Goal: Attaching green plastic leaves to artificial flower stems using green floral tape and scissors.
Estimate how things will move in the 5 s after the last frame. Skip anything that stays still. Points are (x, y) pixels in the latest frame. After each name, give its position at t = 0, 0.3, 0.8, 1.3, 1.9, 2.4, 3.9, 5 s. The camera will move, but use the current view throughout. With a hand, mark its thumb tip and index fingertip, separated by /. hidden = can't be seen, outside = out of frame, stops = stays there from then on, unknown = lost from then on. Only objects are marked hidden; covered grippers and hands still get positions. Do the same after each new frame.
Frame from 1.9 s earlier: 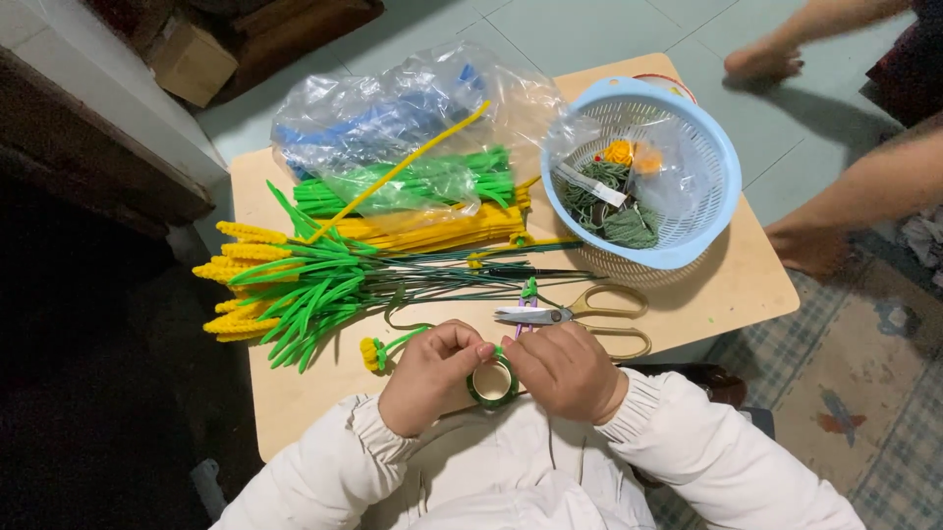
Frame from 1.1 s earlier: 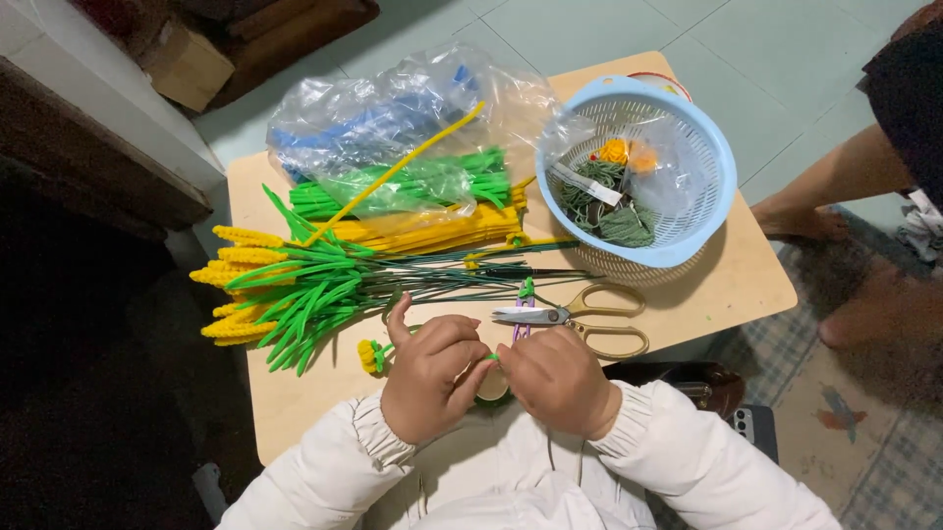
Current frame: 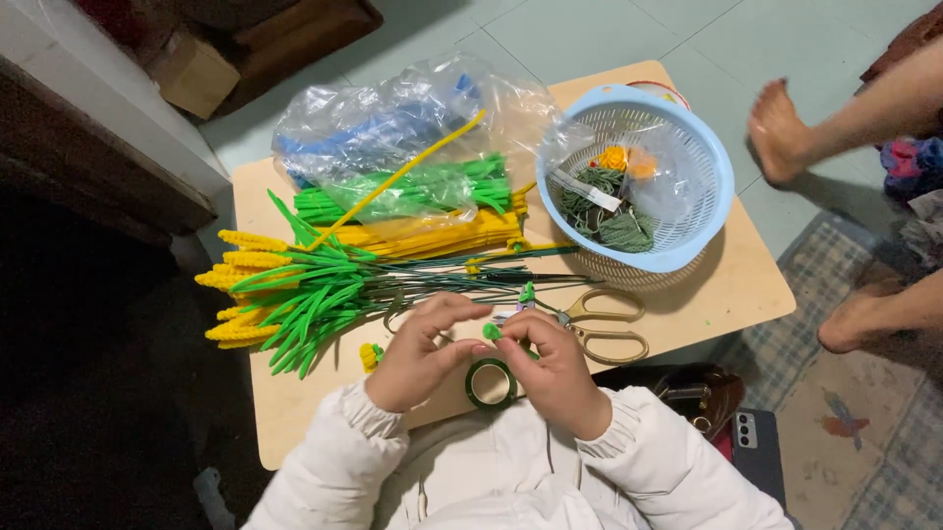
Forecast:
green pipe-cleaner stem with curled head: (492, 333) (487, 329) (480, 324) (490, 325) (491, 327) (394, 332) (442, 320) (421, 326)
small green leaf on wire: (526, 293) (526, 293) (526, 293) (526, 293) (526, 293) (526, 293) (458, 320) (440, 328)
left hand: (486, 345)/(488, 311) (493, 335)/(501, 327) (495, 335)/(499, 338) (500, 338)/(486, 339) (500, 341)/(500, 338) (410, 337)/(396, 342) (468, 324)/(466, 319) (453, 333)/(443, 333)
right hand: (499, 339)/(495, 342) (500, 336)/(495, 343) (499, 345)/(495, 353) (521, 321)/(504, 315) (504, 317)/(495, 308) (588, 297)/(582, 292) (498, 313)/(480, 320) (459, 361)/(465, 338)

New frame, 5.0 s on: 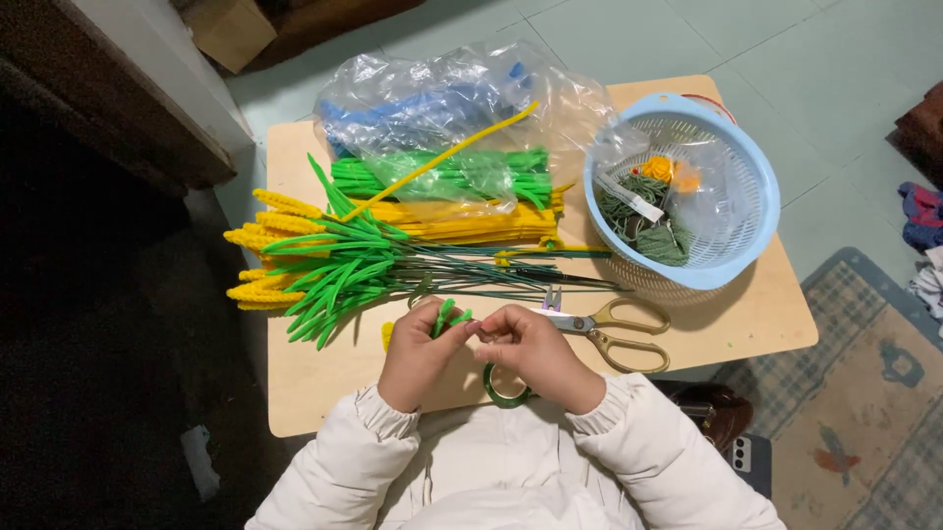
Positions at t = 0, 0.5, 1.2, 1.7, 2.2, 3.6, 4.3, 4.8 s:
green pipe-cleaner stem with curled head: (443, 314) (410, 296) (366, 304) (403, 303) (432, 301) (415, 322) (509, 283) (519, 286)
small green leaf on wire: (463, 318) (477, 310) (483, 288) (486, 288) stops
left hand: (475, 324)/(465, 323) (441, 307)/(432, 277) (365, 317)/(388, 293) (409, 317)/(416, 302) (437, 326)/(438, 315) (411, 322)/(411, 318) (432, 290)/(424, 283) (480, 315)/(477, 304)
right hand: (476, 353)/(484, 330) (495, 331)/(495, 328) (487, 328)/(512, 312) (448, 290)/(436, 285) (431, 307)/(425, 312) (415, 361)/(425, 327) (501, 288)/(506, 288) (508, 300)/(500, 292)

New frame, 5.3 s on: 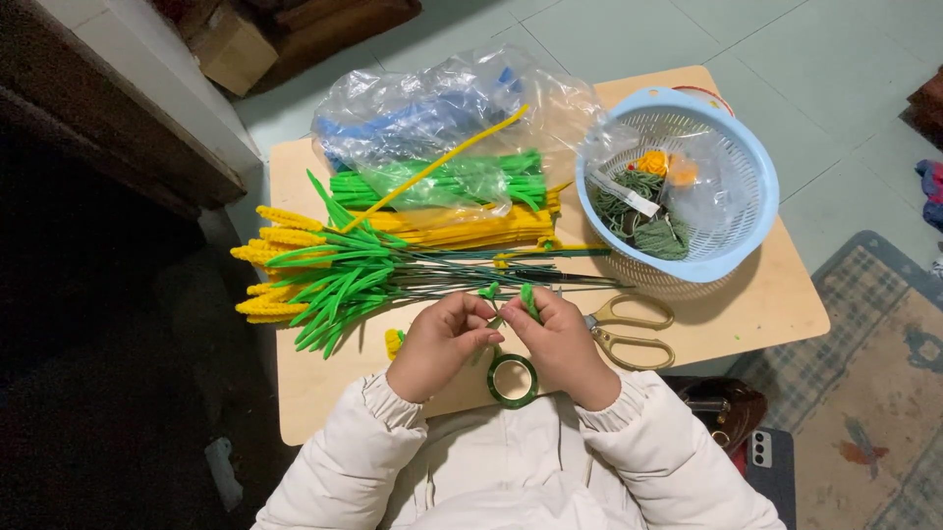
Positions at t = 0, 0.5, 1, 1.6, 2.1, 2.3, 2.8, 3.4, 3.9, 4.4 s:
green pipe-cleaner stem with curled head: (529, 299) (536, 293) (501, 302) (499, 305) (493, 311) (493, 311) (491, 315) (509, 332) (512, 343) hidden
left hand: (495, 336)/(489, 314) (490, 317)/(488, 310) (499, 322)/(499, 309) (506, 326)/(501, 315) (498, 319)/(497, 310) (497, 320)/(493, 310) (487, 312)/(485, 307) (496, 328)/(504, 317) (485, 321)/(496, 318) (495, 322)/(506, 315)
right hand: (505, 307)/(504, 308) (543, 307)/(539, 297) (519, 318)/(508, 296) (511, 323)/(505, 303) (507, 326)/(501, 303) (510, 324)/(503, 305) (507, 328)/(501, 312) (517, 321)/(511, 323) (515, 314)/(503, 319) (502, 336)/(507, 329)

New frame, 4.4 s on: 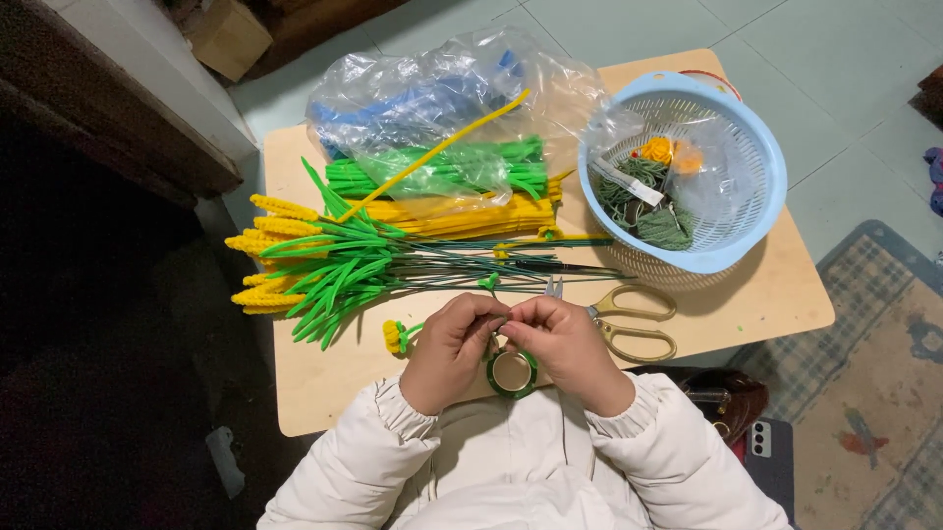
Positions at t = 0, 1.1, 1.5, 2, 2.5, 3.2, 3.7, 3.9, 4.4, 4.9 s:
green pipe-cleaner stem with curled head: hidden (514, 328) (515, 325) (517, 321) (513, 318) (514, 317) (505, 309) (502, 305) (512, 309) (521, 295)
left hand: (494, 314)/(505, 307) (511, 315)/(508, 315) (517, 352)/(500, 331) (511, 340)/(501, 329) (505, 347)/(498, 333) (499, 336)/(499, 331) (513, 320)/(502, 316) (508, 312)/(497, 319) (515, 305)/(502, 311) (504, 319)/(500, 316)
right hand: (502, 328)/(506, 321) (506, 337)/(506, 329) (509, 339)/(515, 333) (513, 326)/(510, 332) (513, 328)/(518, 326) (501, 327)/(519, 321) (494, 330)/(511, 319) (493, 335)/(505, 311) (514, 312)/(507, 315) (522, 305)/(520, 303)

